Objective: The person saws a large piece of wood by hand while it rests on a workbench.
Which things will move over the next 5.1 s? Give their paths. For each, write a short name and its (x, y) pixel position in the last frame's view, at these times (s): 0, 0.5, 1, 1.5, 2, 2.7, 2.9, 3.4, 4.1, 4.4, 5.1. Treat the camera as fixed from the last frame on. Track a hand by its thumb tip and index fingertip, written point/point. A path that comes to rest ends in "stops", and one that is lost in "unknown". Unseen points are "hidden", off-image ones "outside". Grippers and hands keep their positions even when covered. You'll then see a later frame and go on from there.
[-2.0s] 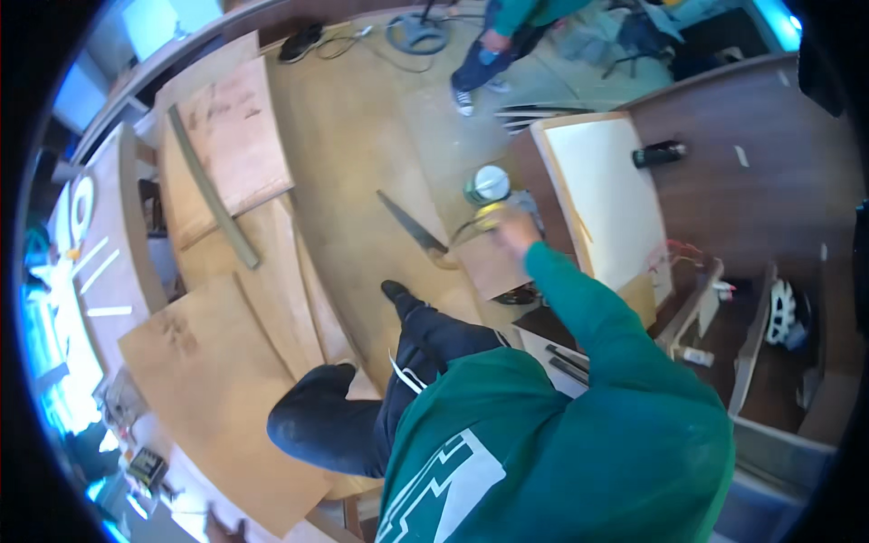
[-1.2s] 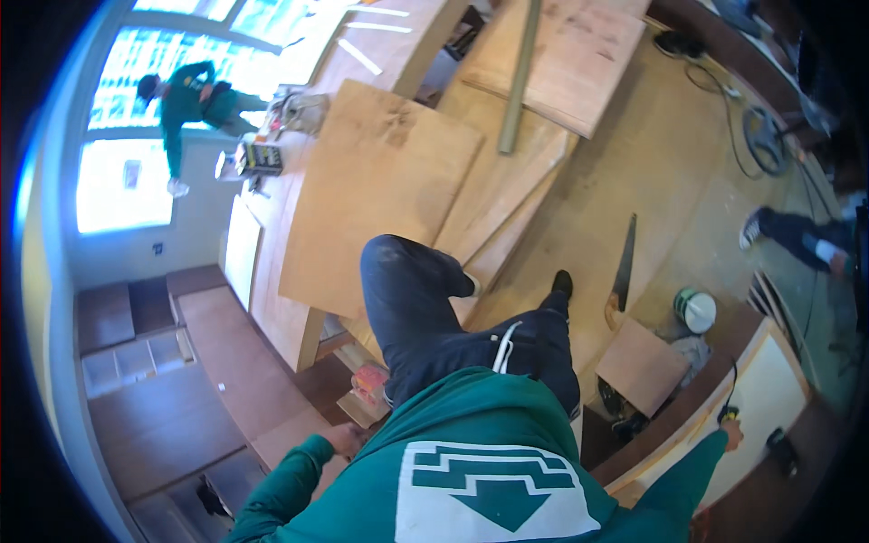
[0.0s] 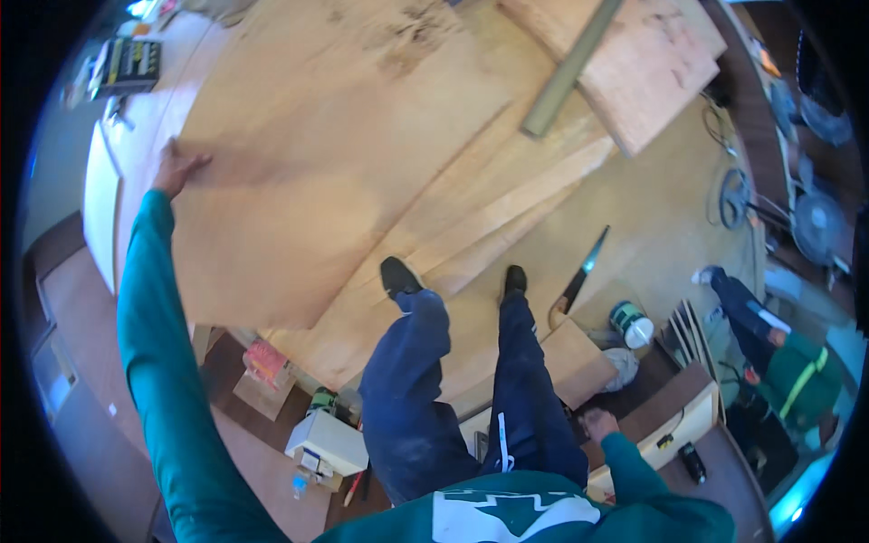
large stained plywood sheet: (319, 149) (423, 199) (454, 284) (511, 301) (493, 284) (515, 252) (539, 247) (491, 234) (461, 166) (418, 125) (552, 250)
hand saw with wooden handle: (577, 281) (577, 281) (577, 281) (577, 281) (577, 281) (577, 281) (577, 281) (577, 281) (596, 280) (587, 285) (616, 330)
left hand: (225, 155)/(200, 137) (295, 304)/(280, 285) (328, 372)/(310, 356) (416, 409)/(391, 385) (448, 351)/(429, 320) (403, 290)/(370, 252) (415, 286)/(382, 259) (377, 272)/(331, 229) (263, 353)/(229, 338) (187, 376)/(166, 366) (409, 313)/(353, 276)
right hand: (586, 424)/(592, 427) (627, 272)/(648, 221) (612, 118)/(598, 102) (775, 194)/(784, 179) (735, 178)/(726, 161) (574, 458)/(577, 455) (555, 452)/(554, 453) (559, 429)/(561, 426) (560, 330)/(570, 330) (560, 321)/(570, 321) (600, 386)/(603, 384)

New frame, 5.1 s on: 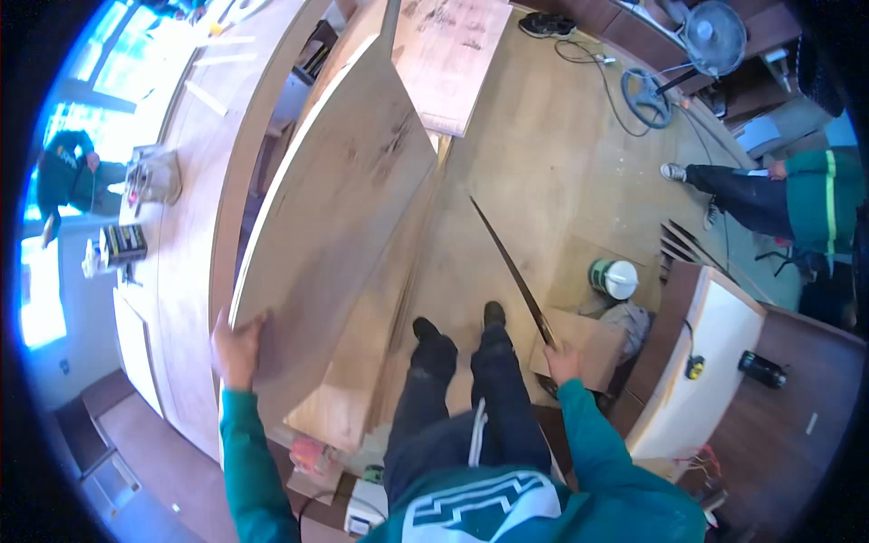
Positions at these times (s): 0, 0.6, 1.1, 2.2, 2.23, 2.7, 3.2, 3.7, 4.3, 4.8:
large stained plywood sheet: (326, 238) (300, 231) (278, 241) (269, 271) (270, 269) (264, 260) (269, 259) (267, 253) (270, 260) (270, 262)
hand saw with wooden handle: (523, 285) (522, 249) (492, 218) (332, 212) (345, 198) (313, 255) (311, 264) (279, 275) (288, 296) (300, 300)
left hand: (258, 315)/(231, 306) (239, 333)/(224, 336) (223, 352)/(215, 342) (206, 236)/(208, 247) (206, 235)/(207, 248) (206, 222)/(212, 240) (207, 219)/(211, 239) (202, 229)/(209, 245) (200, 230)/(208, 251) (202, 231)/(209, 252)
right hand: (546, 347)/(555, 345) (544, 282)/(551, 279) (529, 255)/(536, 252) (487, 403)/(460, 330) (493, 411)/(456, 333) (404, 324)/(406, 294) (371, 320)/(377, 287) (369, 348)/(371, 300) (393, 363)/(399, 315) (414, 367)/(417, 322)

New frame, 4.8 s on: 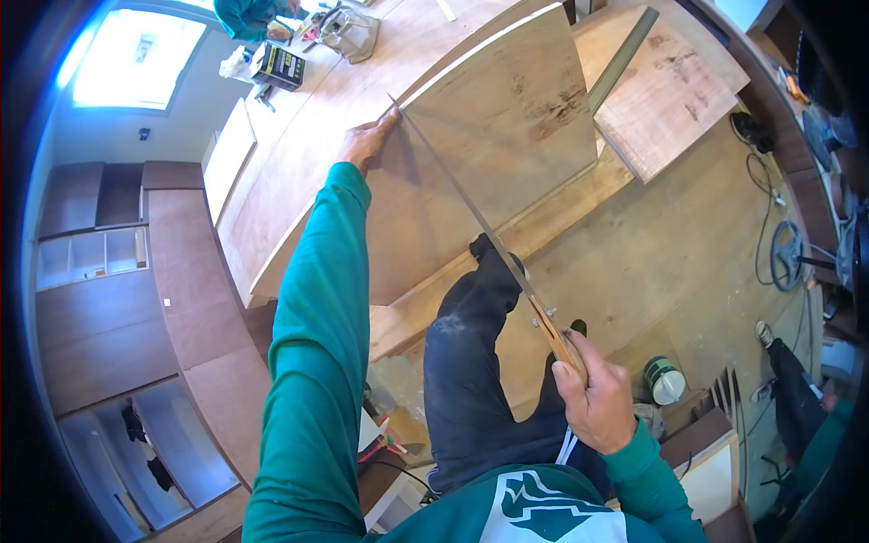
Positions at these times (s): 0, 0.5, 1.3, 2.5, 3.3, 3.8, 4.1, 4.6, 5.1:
large stained plywood sheet: (441, 179) (440, 181) (429, 186) (434, 192) (451, 157) (443, 169) (460, 157) (464, 165) (441, 185)
hand saw with wooden handle: (500, 251) (452, 179) (418, 149) (493, 229) (417, 126) (492, 231) (415, 121) (446, 145) (511, 237)
left hand: (398, 112)/(386, 132) (398, 115)/(387, 131) (407, 142)/(393, 131) (401, 137)/(396, 130) (404, 144)/(392, 133) (392, 150)/(380, 139) (401, 152)/(386, 139) stops
right hand: (552, 363)/(567, 328) (497, 266)/(516, 253) (448, 189)/(472, 199) (546, 327)/(554, 308) (450, 196)/(479, 200) (540, 346)/(560, 311) (446, 183)/(476, 201) (492, 221)/(510, 215) (552, 319)/(564, 296)

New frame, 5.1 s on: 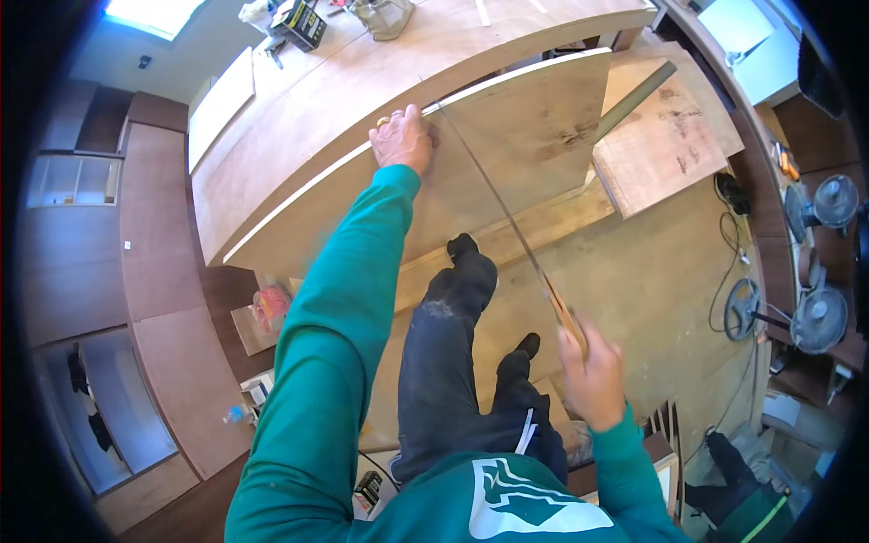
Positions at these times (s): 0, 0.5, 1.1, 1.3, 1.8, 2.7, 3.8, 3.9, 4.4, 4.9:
large stained plywood sheet: (448, 179) (432, 172) (432, 169) (427, 172) (433, 171) (455, 153) (430, 173) (453, 163) (421, 190) (421, 190)
hand saw with wooden handle: (523, 242) (505, 238) (496, 206) (503, 230) (511, 244) (465, 114) (509, 239) (471, 126) (458, 120) (464, 139)
left hand: (416, 138)/(408, 124) (414, 136)/(404, 121) (409, 135)/(400, 119) (411, 142)/(401, 123) (409, 138)/(401, 120) (418, 130)/(409, 117) (408, 136)/(398, 120) (424, 135)/(414, 123) (422, 237)/(398, 204) (455, 524)/(441, 524)
right hand: (549, 321)/(558, 304) (542, 335)/(552, 317) (523, 300)/(536, 284) (530, 318)/(545, 293) (536, 339)/(553, 314) (486, 196)/(501, 201) (532, 320)/(545, 300) (487, 196)/(504, 203) (458, 142)/(485, 154) (469, 143)/(494, 158)

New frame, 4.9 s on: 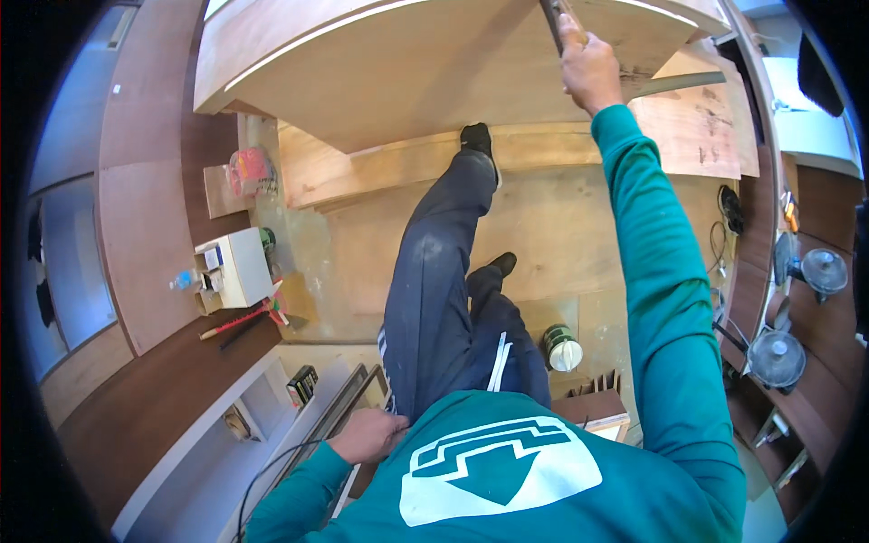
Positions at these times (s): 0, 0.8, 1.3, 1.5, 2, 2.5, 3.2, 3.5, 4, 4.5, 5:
large stained plywood sheet: (441, 75) (478, 68) (477, 70) (460, 70) (483, 56) (461, 56) (465, 62) (473, 66) (494, 59) (456, 54) (465, 64)
hand saw with wooden handle: (554, 16) outside (564, 32) (571, 74) (571, 19) (581, 122) (578, 100) (574, 49) (573, 11) (560, 74) (581, 145)
left hand: (414, 429)/(395, 427) (439, 64)/(415, 18) (508, 27)/(496, 19) (502, 24)/(488, 14) (495, 17)/(488, 8) (499, 19)/(482, 7) (503, 23)/(485, 10) (505, 23)/(486, 8) (512, 28)/(494, 13) (502, 22)/(489, 12) (501, 21)/(482, 7)
right hand: (562, 18)/(570, 45) (572, 35)/(576, 64) (566, 59)/(564, 78) (576, 132)/(575, 142) (567, 92)/(574, 108) (588, 219)/(603, 206) (583, 187)/(592, 184) (574, 116)/(573, 128) (565, 71)/(568, 95) (580, 164)/(584, 171) (587, 239)/(599, 225)

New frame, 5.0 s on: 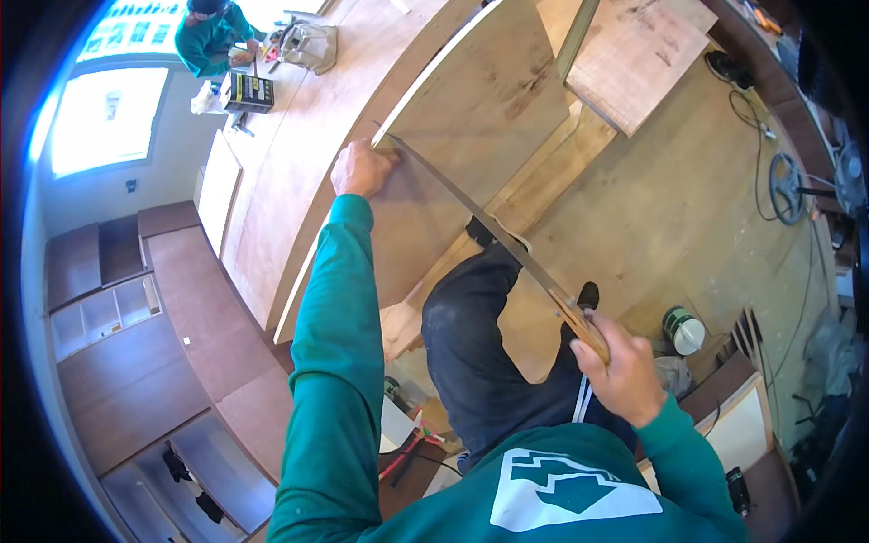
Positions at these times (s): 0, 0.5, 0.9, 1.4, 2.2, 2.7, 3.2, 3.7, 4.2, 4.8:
large stained plywood sheet: (429, 170) (441, 165) (435, 148) (436, 159) (429, 149) (458, 152) (436, 161) (422, 180) (422, 170) (422, 162)
hand saw with wooden handle: (513, 247) (461, 184) (399, 133) (487, 210) (390, 135) (400, 148) (402, 151) (515, 216) (431, 170) (393, 140)
right hand: (564, 334)/(579, 302) (508, 264)/(530, 249) (454, 194)/(484, 192) (540, 288)/(558, 260) (446, 194)/(479, 196) (435, 210)/(467, 213) (446, 201)/(474, 203) (580, 299)/(585, 281) (481, 227)/(503, 221) (436, 187)/(468, 192)

